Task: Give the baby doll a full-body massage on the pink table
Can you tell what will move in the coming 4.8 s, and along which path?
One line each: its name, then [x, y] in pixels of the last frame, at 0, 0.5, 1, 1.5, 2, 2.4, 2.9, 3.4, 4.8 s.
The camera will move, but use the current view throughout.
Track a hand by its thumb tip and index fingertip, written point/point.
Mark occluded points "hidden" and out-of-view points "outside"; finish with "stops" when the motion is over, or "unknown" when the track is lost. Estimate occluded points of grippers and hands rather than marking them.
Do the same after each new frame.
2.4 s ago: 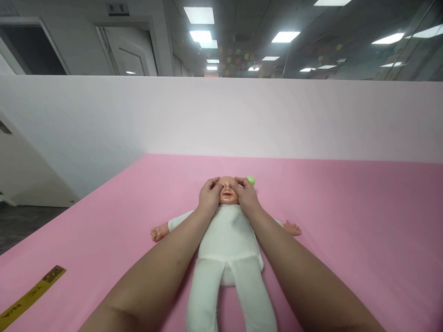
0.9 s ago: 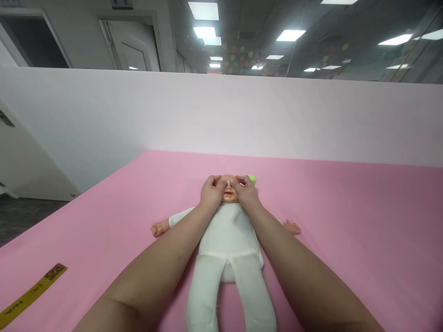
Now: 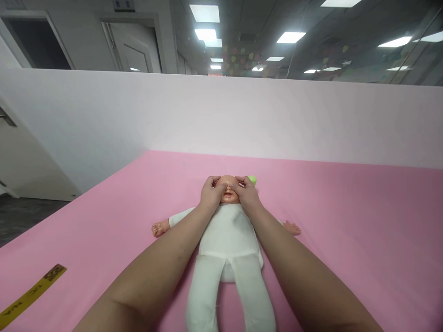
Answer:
left hand: [226, 185]/[221, 178] [221, 182]/[221, 178] [221, 184]/[220, 179] [221, 181]/[221, 179] [223, 185]/[220, 177] [226, 196]/[218, 182] [227, 198]/[219, 182] [219, 190]/[217, 182] [221, 191]/[215, 182]
right hand: [231, 184]/[235, 178] [235, 181]/[235, 178] [232, 184]/[235, 178] [234, 180]/[235, 178] [232, 186]/[235, 176] [229, 202]/[240, 177] [231, 201]/[242, 177] [238, 189]/[238, 178] [233, 193]/[236, 179]

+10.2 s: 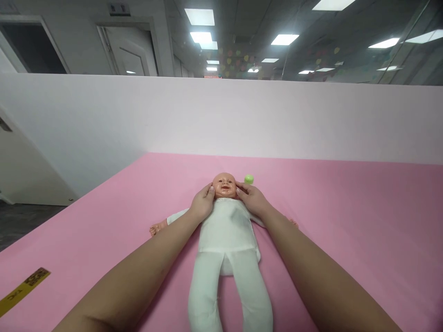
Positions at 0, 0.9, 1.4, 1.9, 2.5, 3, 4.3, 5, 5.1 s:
right hand: [237, 189]/[234, 182] [247, 188]/[242, 179] [249, 191]/[249, 175] [252, 185]/[252, 177] [196, 255]/[202, 209] [186, 272]/[193, 211] [186, 299]/[186, 226] [213, 235]/[208, 210] [227, 225]/[218, 208]

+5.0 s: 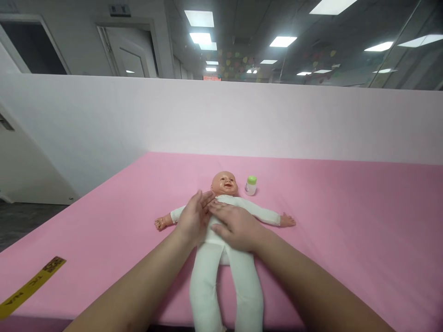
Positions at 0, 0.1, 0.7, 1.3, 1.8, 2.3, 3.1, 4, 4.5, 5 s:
left hand: [200, 190]/[212, 191] [209, 195]/[215, 193] [214, 223]/[216, 203] [216, 228]/[218, 204] [217, 274]/[237, 244] [225, 221]/[230, 202] [217, 215]/[218, 198] [214, 218]/[217, 200] [227, 266]/[245, 243] [227, 217]/[230, 201]
right hand: [212, 227]/[208, 205] [225, 218]/[217, 204] [236, 267]/[216, 261] [232, 226]/[228, 203] [238, 217]/[233, 200] [241, 221]/[234, 202] [226, 250]/[213, 229] [238, 213]/[235, 202] [237, 215]/[237, 203] [238, 218]/[236, 205]

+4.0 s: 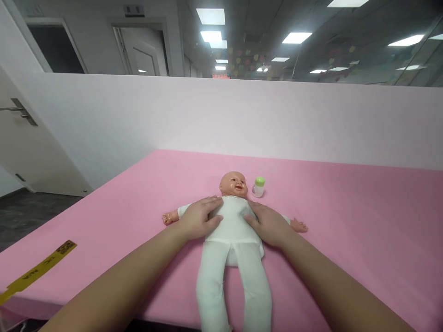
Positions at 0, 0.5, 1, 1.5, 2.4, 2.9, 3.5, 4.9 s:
left hand: [221, 218]/[225, 201] [234, 270]/[253, 247] [235, 218]/[237, 202] [223, 206]/[225, 199] [226, 209]/[226, 198] [223, 208]/[225, 198] [240, 239]/[254, 227] [224, 205]/[226, 196]
right hand: [246, 215]/[243, 203] [245, 217]/[244, 205] [246, 221]/[243, 206] [247, 223]/[245, 206] [236, 223]/[235, 203] [250, 211]/[247, 208] [248, 212]/[245, 209] [231, 265]/[217, 245]

